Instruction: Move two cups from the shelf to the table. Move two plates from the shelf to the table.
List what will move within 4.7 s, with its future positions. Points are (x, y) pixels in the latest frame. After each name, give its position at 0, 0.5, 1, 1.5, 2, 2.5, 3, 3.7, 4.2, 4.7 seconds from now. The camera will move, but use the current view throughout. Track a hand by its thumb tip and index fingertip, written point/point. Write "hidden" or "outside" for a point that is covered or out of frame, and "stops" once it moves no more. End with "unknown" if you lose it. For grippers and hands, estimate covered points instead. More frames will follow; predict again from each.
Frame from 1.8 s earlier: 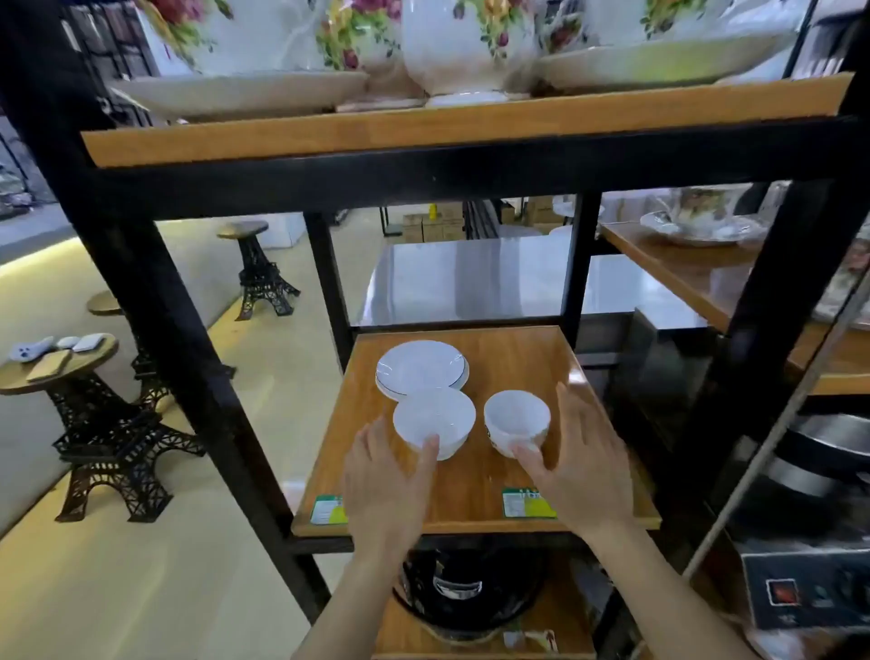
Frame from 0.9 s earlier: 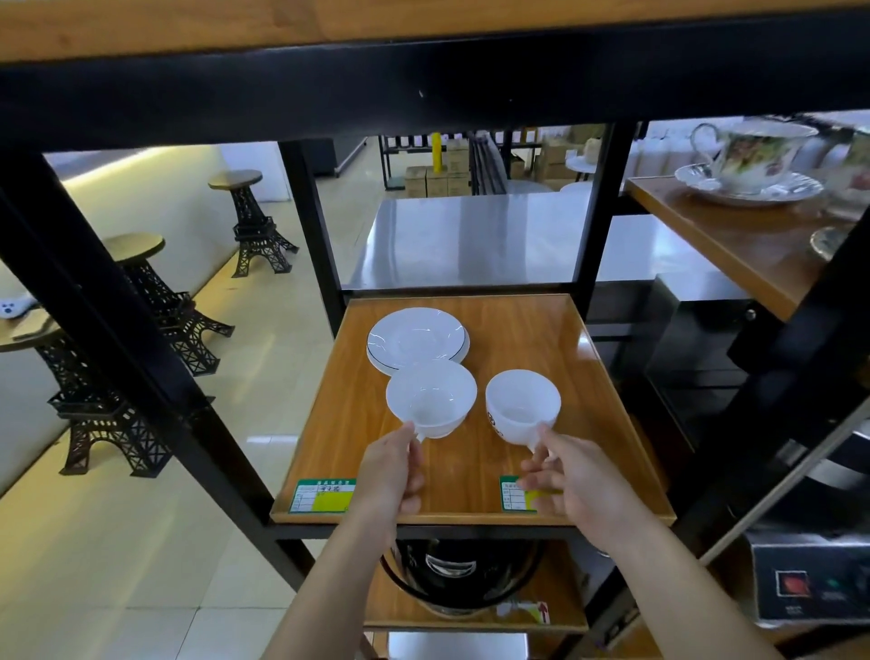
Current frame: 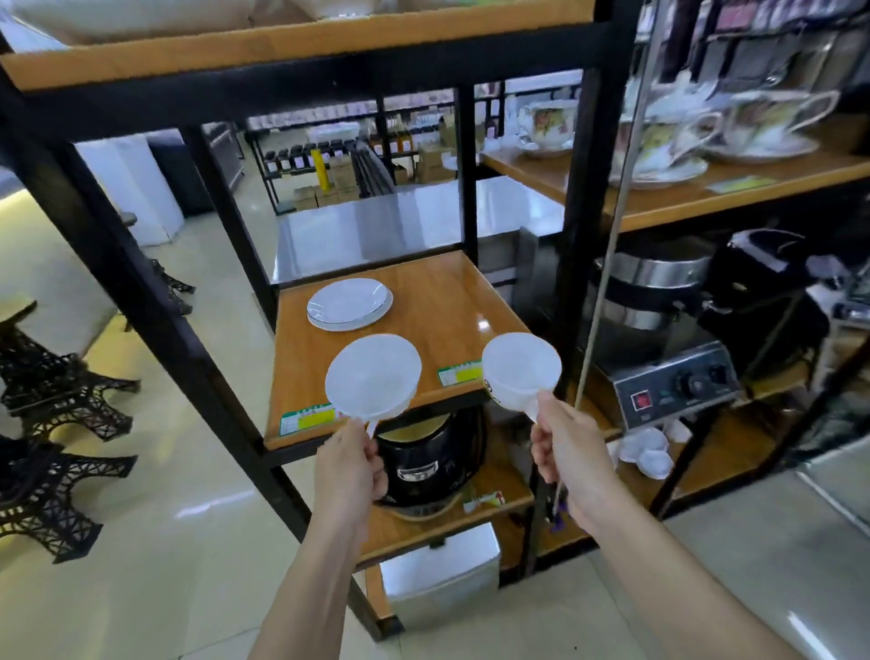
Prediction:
wide white cup: (372, 378) (717, 473) outside hidden outside outside outside stops
small white cup with logo: (521, 369) outside hidden hidden hidden hidden hidden hidden hidden hidden
left hand: (360, 429)/(363, 442) (686, 536)/(714, 557) outside unknown
right hand: (539, 390)/(531, 425) outside unknown

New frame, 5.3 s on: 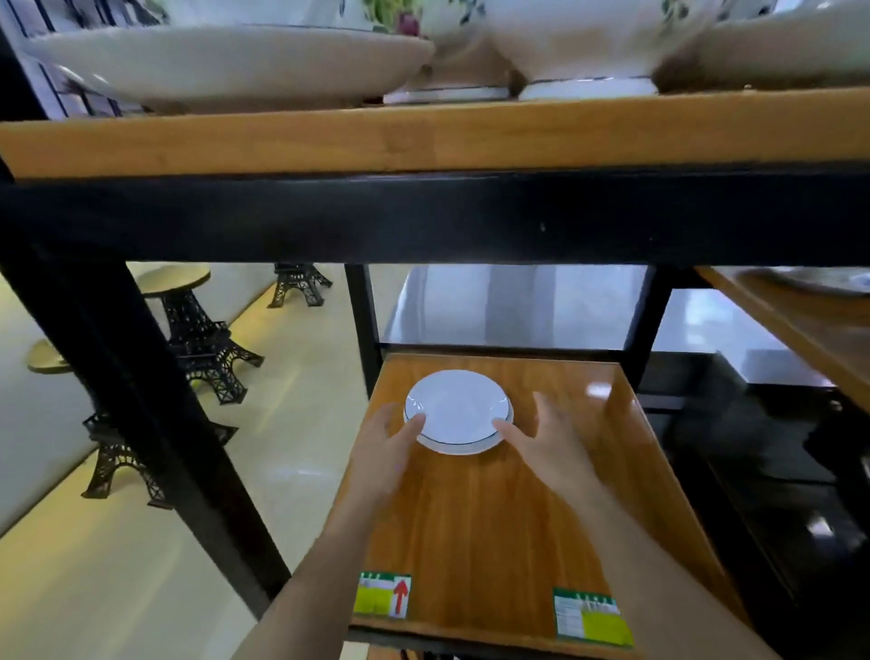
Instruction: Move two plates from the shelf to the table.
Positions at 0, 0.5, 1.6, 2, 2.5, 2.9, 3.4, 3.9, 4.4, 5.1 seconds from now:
dark-rimmed white saucer: (458, 406) (458, 408) (562, 574) outside hidden hidden hidden hidden hidden hidden
plain white plate: (458, 425) (458, 427) (556, 603) outside hidden hidden hidden hidden hidden hidden
left hand: (424, 410)/(398, 399) (417, 395)/(414, 405) (496, 556)/(488, 540) outside unknown
right hand: (491, 417)/(533, 388) (496, 411)/(498, 420) (638, 585)/(647, 576) outside unknown

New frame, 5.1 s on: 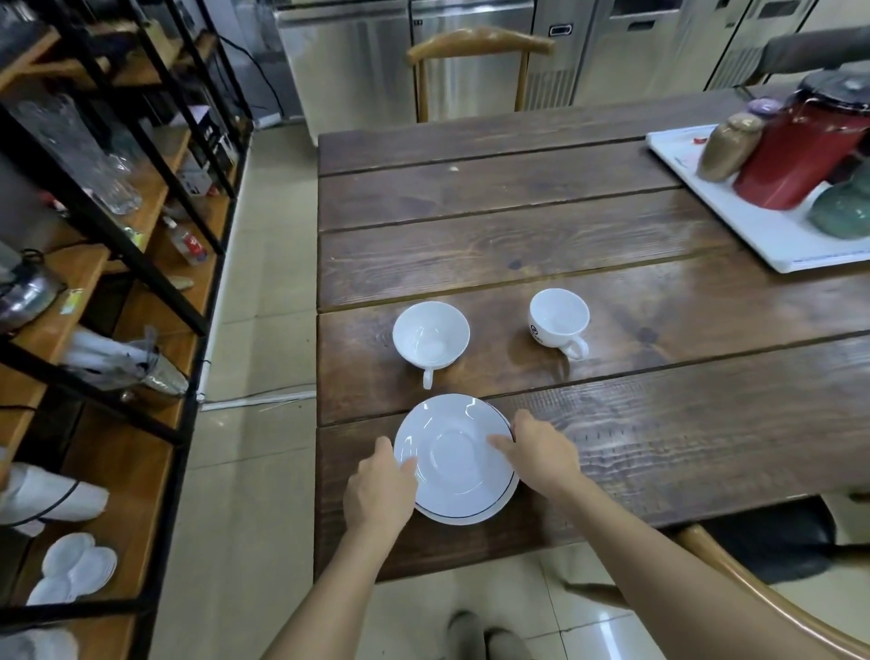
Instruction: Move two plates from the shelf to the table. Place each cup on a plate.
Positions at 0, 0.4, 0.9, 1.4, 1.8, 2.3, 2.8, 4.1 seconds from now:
small white cup with logo: (559, 318) (559, 318) (559, 318) (559, 318) (559, 318) (559, 318) (555, 317) (627, 402)
dark-rimmed white saucer: (455, 455) (475, 427) (597, 414) (624, 419) stops
left hand: (409, 451)/(392, 464) (425, 425)/(408, 441) (548, 409)/(536, 415) (567, 414)/(561, 425) (569, 418)/(560, 428) (549, 350)/(514, 323) (571, 339)/(538, 306) (626, 433)/(597, 381)
right hand: (492, 429)/(517, 434) (516, 408)/(531, 420) (624, 399)/(646, 409) (645, 410)/(668, 418) (643, 407)/(668, 418) (594, 318)/(601, 309) (560, 300)/(558, 304) (642, 371)/(637, 392)

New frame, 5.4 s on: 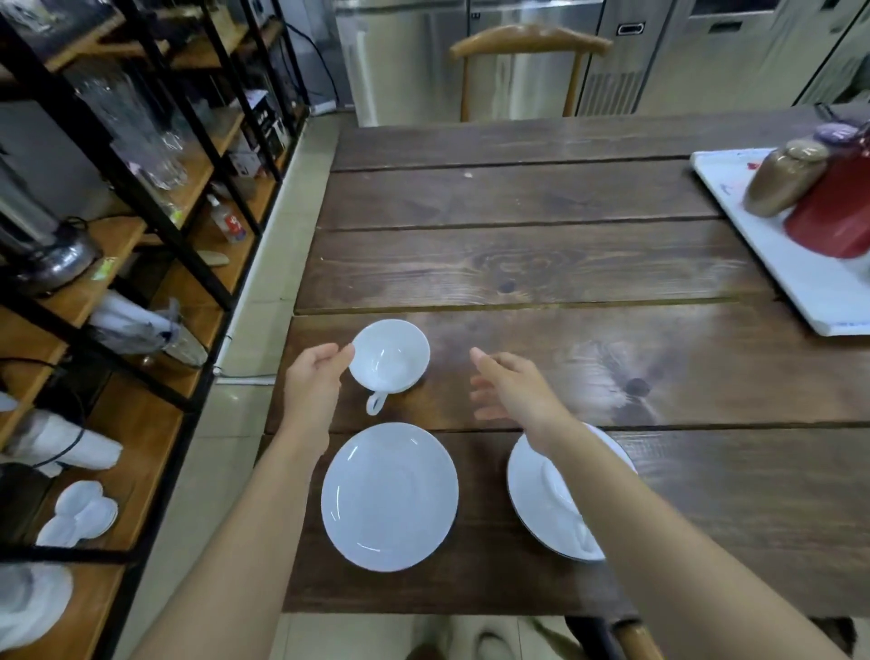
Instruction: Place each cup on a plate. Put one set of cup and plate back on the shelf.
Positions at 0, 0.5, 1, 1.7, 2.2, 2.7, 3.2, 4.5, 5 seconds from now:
wide white cup: (389, 357) (387, 356) (387, 371) (384, 473) (387, 483) (386, 482) (384, 490) outside hidden
plain white plate: (390, 495) (390, 495) (390, 495) (390, 495) (390, 495) (390, 513) (388, 528) outside hidden
left hand: (348, 343)/(339, 341) (362, 330)/(371, 330) (358, 340)/(371, 348) (358, 437)/(357, 446) (361, 453)/(358, 458) (327, 441)/(336, 468) (334, 455)/(340, 493) unknown
right hand: (472, 348)/(468, 363) (409, 323)/(395, 338) (406, 341)/(397, 354) (392, 441)/(405, 439) (399, 450)/(410, 449) (428, 442)/(431, 470) (422, 443)/(438, 486) outside unknown

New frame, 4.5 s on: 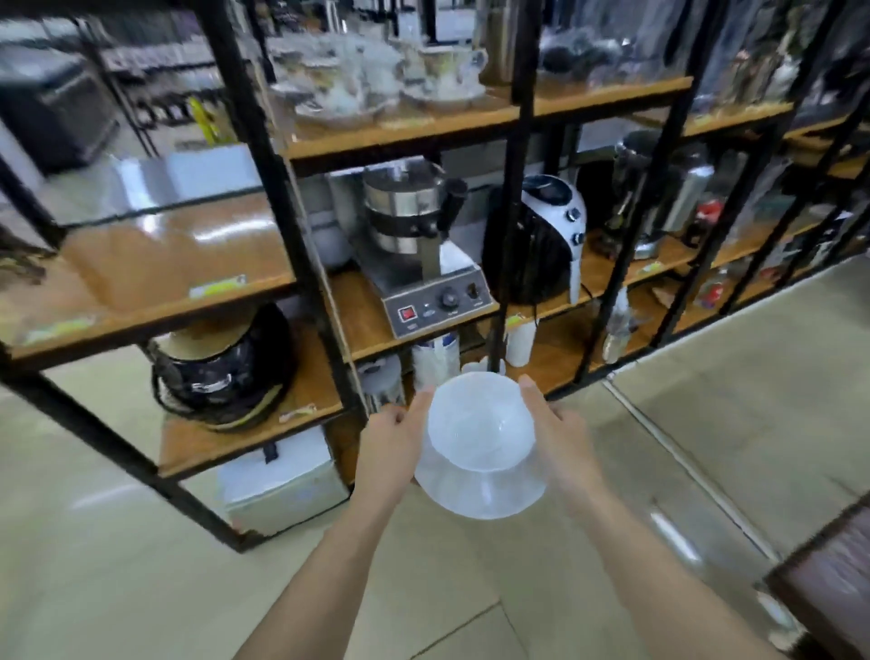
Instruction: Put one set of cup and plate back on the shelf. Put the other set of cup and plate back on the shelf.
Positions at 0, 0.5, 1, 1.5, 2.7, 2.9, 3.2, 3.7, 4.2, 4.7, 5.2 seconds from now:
wide white cup: (480, 423) (216, 296) (151, 254) (119, 249) (96, 244) stops
plain white plate: (481, 465) (244, 338) (179, 291) (145, 282) (118, 262) stops
left hand: (430, 379)/(424, 431) (151, 275)/(169, 326) (92, 240)/(115, 275) (74, 238)/(91, 268) (49, 225)/(49, 251) (60, 220)/(37, 215) (125, 240)/(111, 236) (406, 321)/(394, 296) (859, 486)/(831, 423) outside outside
right hand: (519, 376)/(512, 408) (244, 253)/(262, 281) (168, 220)/(187, 253) (141, 222)/(157, 254) (120, 215)/(167, 215) (111, 224)/(151, 199) (142, 248)/(168, 199) (416, 331)/(465, 281) outside outside outside

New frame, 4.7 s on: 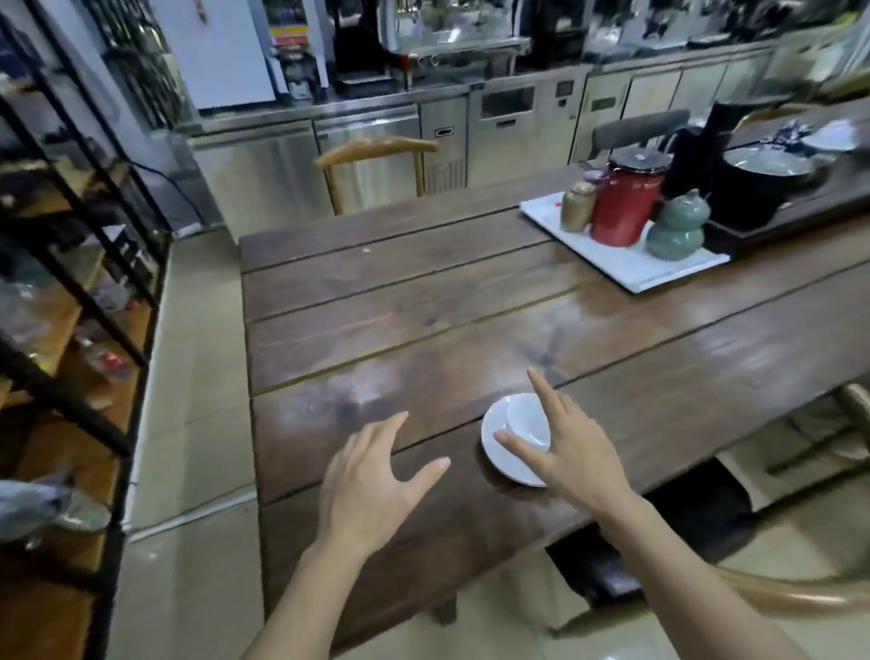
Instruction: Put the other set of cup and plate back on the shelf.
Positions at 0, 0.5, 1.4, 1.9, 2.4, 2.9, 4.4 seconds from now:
small white cup with logo: (531, 423) (531, 423) (518, 436) outside hidden hidden hidden
dark-rimmed white saucer: (518, 444) (518, 444) (527, 456) outside hidden hidden hidden
left hand: (444, 452)/(406, 404) (513, 420)/(461, 412) (506, 442)/(480, 455) outside unknown
right hand: (497, 430)/(529, 362) (556, 409)/(568, 406) (539, 417)/(534, 423) outside unknown

